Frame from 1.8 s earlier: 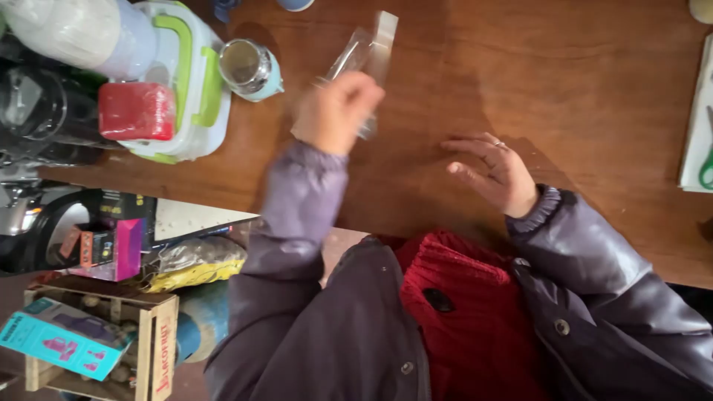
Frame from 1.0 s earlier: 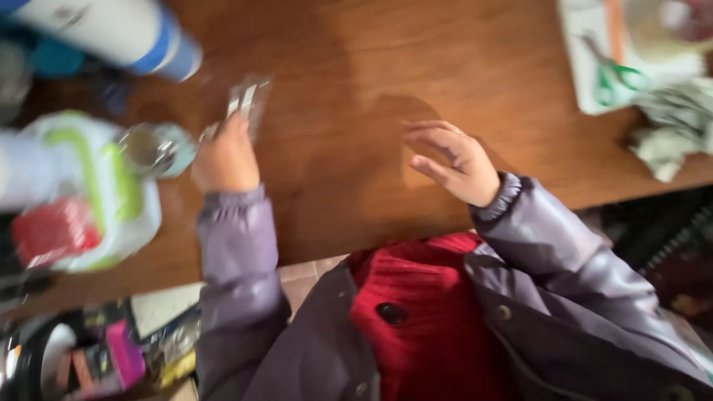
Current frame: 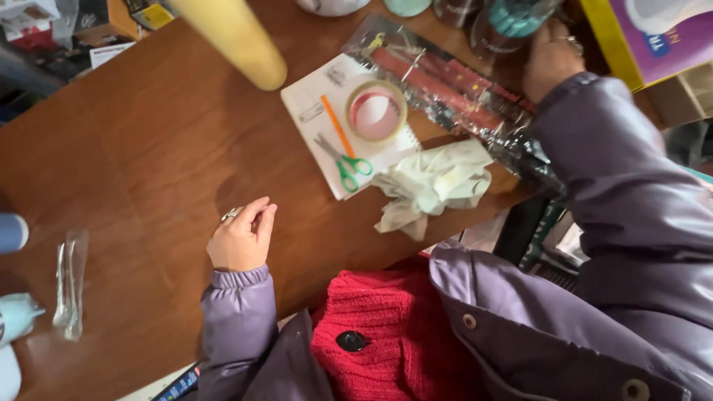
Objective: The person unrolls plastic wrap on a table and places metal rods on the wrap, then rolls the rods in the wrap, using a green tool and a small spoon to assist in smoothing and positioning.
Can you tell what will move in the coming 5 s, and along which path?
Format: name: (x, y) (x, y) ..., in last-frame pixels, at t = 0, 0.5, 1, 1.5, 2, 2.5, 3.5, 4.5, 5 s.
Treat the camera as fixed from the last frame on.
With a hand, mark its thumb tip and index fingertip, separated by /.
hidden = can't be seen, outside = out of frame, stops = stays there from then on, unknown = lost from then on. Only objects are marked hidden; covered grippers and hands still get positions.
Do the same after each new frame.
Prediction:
long bent metal straw: hidden hidden hidden hidden hidden hidden hidden (177, 214) (145, 240)
left hand: (269, 207)/(264, 202) (271, 204)/(266, 199) (271, 202)/(266, 196) (274, 205)/(268, 200) (274, 208)/(268, 202) (274, 210)/(268, 204) (285, 229)/(277, 210) (235, 214)/(216, 208) (301, 234)/(295, 231)
right hand: (540, 56)/(544, 23) (526, 50)/(525, 16) (534, 47)/(534, 24) (512, 77)/(545, 45) (555, 54)/(564, 50) (544, 47)/(562, 38) (532, 141)/(519, 142) (295, 183)/(280, 171) (294, 178)/(289, 176)

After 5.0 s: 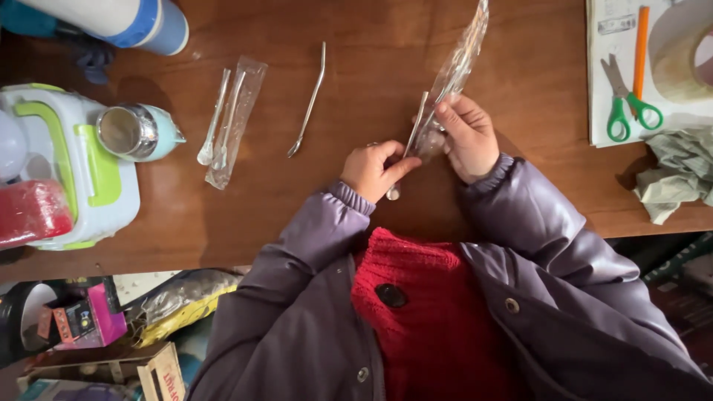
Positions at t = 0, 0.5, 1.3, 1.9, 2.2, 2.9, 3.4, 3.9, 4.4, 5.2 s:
short metal spoon straw: (410, 145) (359, 101) (360, 121) stops
metal spoon straw: (455, 72) (450, 76) (433, 96) (452, 117) (445, 117) (440, 122) (450, 107) (449, 101) (449, 97) (470, 96)
clear plastic sleeve: (453, 76) (452, 76) (438, 94) (457, 115) (447, 117) (441, 120) (455, 100) (452, 96) (448, 94) (353, 72)
left hand: (415, 165)/(405, 160) (397, 142)/(376, 113) (406, 166)/(404, 163) (406, 175)/(406, 171) (390, 172)/(390, 168) (383, 164)/(384, 159) (384, 150)/(384, 151) (388, 147)/(387, 146) (386, 150)/(385, 152) (335, 137)/(331, 137)
right hand: (442, 104)/(434, 99) (442, 97)/(443, 92) (473, 98)/(476, 77) (492, 73)/(495, 59) (504, 67)/(505, 64) (496, 68)/(502, 69) (417, 147)/(417, 132) (409, 155)/(405, 124) (452, 97)/(458, 80) (477, 84)/(462, 91)

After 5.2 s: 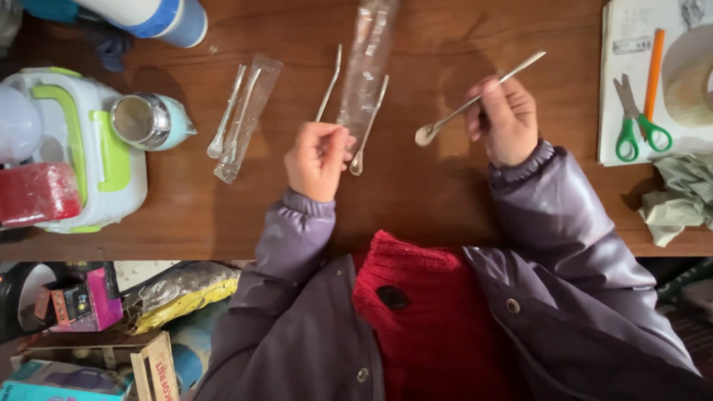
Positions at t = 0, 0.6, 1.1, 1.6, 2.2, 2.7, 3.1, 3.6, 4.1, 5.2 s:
long bent metal straw: (329, 92) (329, 92) (329, 92) (329, 92) (329, 92) (329, 92) (251, 109) (269, 98) (268, 97) (212, 112)
short metal spoon straw: (371, 124) (371, 124) (371, 124) (371, 124) (371, 124) (371, 124) (371, 124) (371, 124) (244, 112) (208, 153)
metal spoon straw: (479, 98) (383, 114) (383, 114) (383, 114) (383, 114) (383, 114) (383, 114) (298, 123) (246, 111) (215, 148)
clear plastic sleeve: (364, 69) (429, 100) (456, 168) (482, 135) outside hidden hidden hidden hidden hidden
left hand: (343, 133)/(339, 133) (374, 163)/(372, 160) (395, 162)/(389, 161) (273, 137)/(257, 126) (327, 138)/(324, 130) (311, 144)/(300, 134) (246, 140)/(242, 126) (287, 135)/(284, 120) (288, 137)/(285, 122) (320, 174)/(314, 158)
right hand: (487, 86)/(472, 93) (410, 144)/(404, 107) (438, 159)/(457, 162) (474, 137)/(473, 115) outside unknown

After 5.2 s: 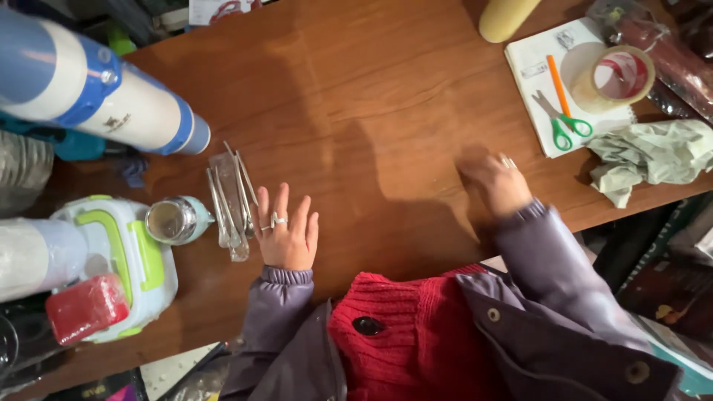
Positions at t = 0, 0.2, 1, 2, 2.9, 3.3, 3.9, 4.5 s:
roll of plastic wrap: (507, 16) (507, 16) outside (434, 184) (408, 200) (404, 197) (382, 191) (394, 193)
left hand: (315, 213)/(307, 199) (319, 211)/(313, 197) (267, 240)/(261, 232) (338, 250)/(318, 207) (334, 241)/(326, 200) (334, 241)/(328, 196) (345, 224)/(339, 193) (345, 235)/(344, 188)
right hand: (474, 180)/(460, 167) (552, 267)/(551, 257) outside (412, 227)/(407, 196) (439, 238)/(413, 210) (463, 200)/(466, 167) (442, 192)/(438, 140) (478, 175)/(489, 126)

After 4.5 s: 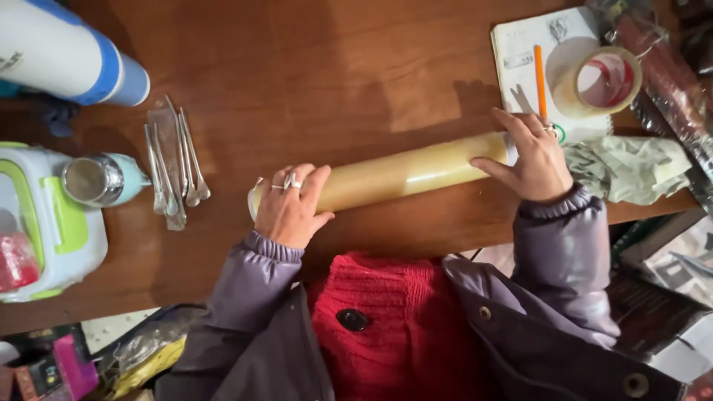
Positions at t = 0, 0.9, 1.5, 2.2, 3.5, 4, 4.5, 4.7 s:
roll of plastic wrap: (384, 177) (375, 190) (365, 179) (366, 184) stops
left hand: (328, 217)/(330, 167) (340, 219)/(340, 153) (413, 161)/(406, 152) (389, 167)/(388, 163) (353, 171)/(353, 166) (348, 174)/(349, 168) (343, 169)/(343, 163) (342, 169)/(342, 164)
right hand: (476, 164)/(494, 112) (448, 159)/(448, 149) (435, 154)/(440, 143) (423, 166)/(422, 163) (434, 163)/(431, 157) stops

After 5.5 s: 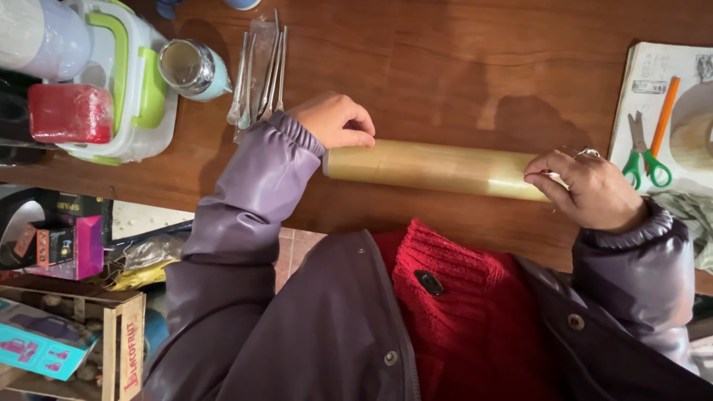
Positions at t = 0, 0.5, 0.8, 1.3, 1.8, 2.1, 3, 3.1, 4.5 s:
left hand: (368, 142)/(367, 136) (372, 137)/(368, 137) (374, 139)/(368, 139) (358, 129)/(357, 116) (341, 138)/(352, 119) (336, 138)/(349, 128) (365, 154)/(365, 137) (365, 151)/(366, 143) (368, 134)/(363, 132)
right hand: (536, 180)/(535, 172) (536, 181)/(534, 172) (537, 182)/(534, 173) (536, 182)/(534, 173) (535, 181)/(535, 172) (536, 181)/(536, 172) (538, 182)/(535, 174) (538, 183)/(535, 175) (542, 165)/(539, 159)

